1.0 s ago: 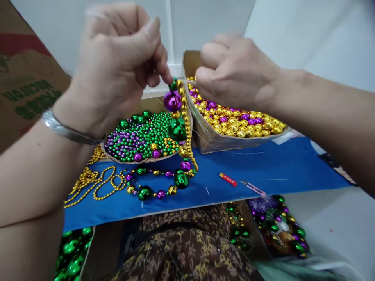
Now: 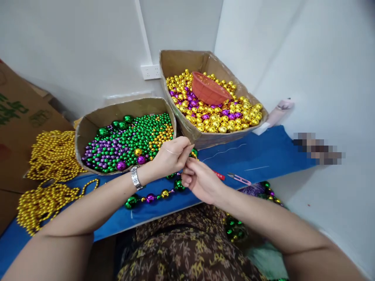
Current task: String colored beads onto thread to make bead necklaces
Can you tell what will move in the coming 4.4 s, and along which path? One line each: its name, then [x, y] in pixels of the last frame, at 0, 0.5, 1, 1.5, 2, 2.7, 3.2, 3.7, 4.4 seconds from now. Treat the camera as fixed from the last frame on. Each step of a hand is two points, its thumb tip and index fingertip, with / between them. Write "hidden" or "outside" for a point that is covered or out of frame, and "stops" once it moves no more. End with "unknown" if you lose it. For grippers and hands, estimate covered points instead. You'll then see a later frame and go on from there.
green, purple and gold bead necklace: [167, 191] [170, 181] [171, 186] [167, 191] [164, 190] stops
left hand: [191, 147]/[187, 154] [186, 145]/[183, 153] [185, 152]/[182, 158] [182, 160]/[181, 165] [174, 163]/[174, 168] [172, 164]/[174, 162] [166, 166]/[173, 171] [173, 170]/[177, 160] [174, 168]/[176, 165]
right hand: [184, 159]/[190, 164] [187, 161]/[187, 159] [186, 158]/[183, 154] [187, 168]/[183, 164] [188, 154]/[189, 156] [177, 158]/[178, 162] [177, 163]/[176, 165] [177, 167]/[181, 173] [178, 165]/[182, 171]

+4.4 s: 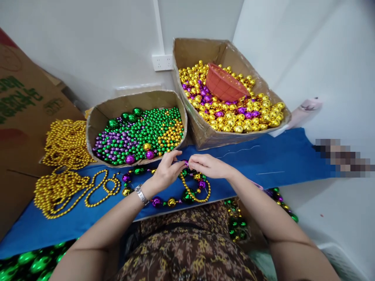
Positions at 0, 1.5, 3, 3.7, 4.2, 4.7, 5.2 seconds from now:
left hand: [184, 166]/[186, 163] [170, 156]/[168, 165] [190, 168]/[194, 163] [181, 166]/[186, 167] [184, 170]/[188, 171] [179, 165]/[184, 167] [179, 162]/[182, 164]
right hand: [189, 164]/[192, 170] [212, 149]/[212, 158] [184, 145]/[180, 144] [190, 149]/[188, 148] [186, 166]/[186, 166] [189, 169]/[184, 163] [190, 165]/[189, 168]

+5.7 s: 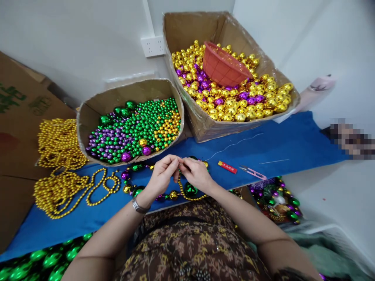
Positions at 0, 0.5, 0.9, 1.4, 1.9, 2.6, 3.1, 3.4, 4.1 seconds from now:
left hand: [179, 160]/[182, 162] [176, 157]/[179, 161] [175, 157]/[178, 160] [180, 162]/[183, 166] [176, 159]/[180, 162] [177, 162]/[180, 163] [169, 159]/[168, 167] [169, 160]/[168, 168] [197, 170]/[200, 162]
right hand: [179, 165]/[178, 167] [186, 165]/[186, 167] [185, 166]/[184, 168] [180, 165]/[177, 165] [187, 166]/[188, 169] [189, 167]/[188, 170] [216, 149]/[213, 156] [210, 152]/[209, 158] [193, 146]/[193, 153]

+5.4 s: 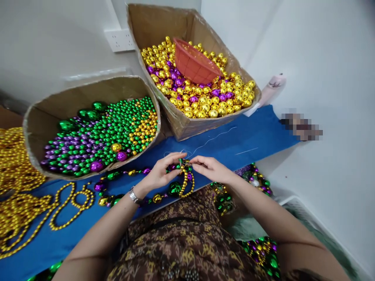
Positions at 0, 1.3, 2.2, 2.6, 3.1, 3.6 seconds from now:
red lighter: hidden [196, 158] [190, 154] [200, 157] [197, 166] [204, 161]
left hand: [181, 171]/[187, 155] [181, 169]/[182, 149] [182, 169]/[182, 148] [185, 165]/[185, 152] [183, 167]/[188, 164] [183, 165]/[183, 151]
right hand: [191, 166]/[188, 165] [193, 163]/[191, 159] [185, 159]/[189, 155] [191, 161]/[192, 158] [193, 168]/[191, 167] [199, 165]/[197, 159]

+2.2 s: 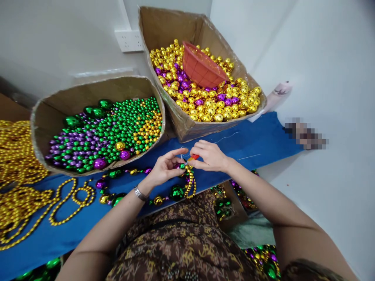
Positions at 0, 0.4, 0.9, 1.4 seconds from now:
red lighter: [194, 157] [204, 161] [200, 169] [208, 165]
left hand: [185, 172]/[186, 150] [188, 168]/[189, 155] [187, 170]/[192, 167] [187, 168]/[188, 154]
right hand: [188, 162]/[192, 158] [195, 164]/[195, 161] [196, 172]/[194, 170] [202, 168]/[200, 163]

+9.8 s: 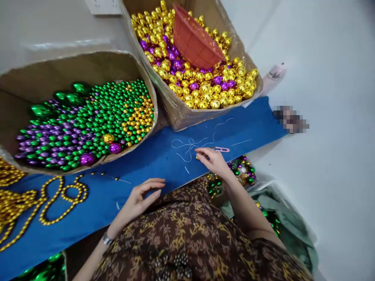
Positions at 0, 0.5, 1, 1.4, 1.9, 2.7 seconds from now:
long white thread: [185, 147] [185, 147] [185, 147] [185, 147] [185, 147] [176, 147]
left hand: [159, 191]/[165, 187] [176, 187]/[180, 184] [171, 188]/[176, 185] [168, 192]/[173, 188] [118, 185]/[126, 178] [161, 153]/[163, 157]
right hand: [197, 155]/[194, 151] [196, 137]/[194, 135] [205, 142]/[204, 143] [223, 163]/[222, 163] [183, 163]/[185, 158] [172, 155]/[171, 156]

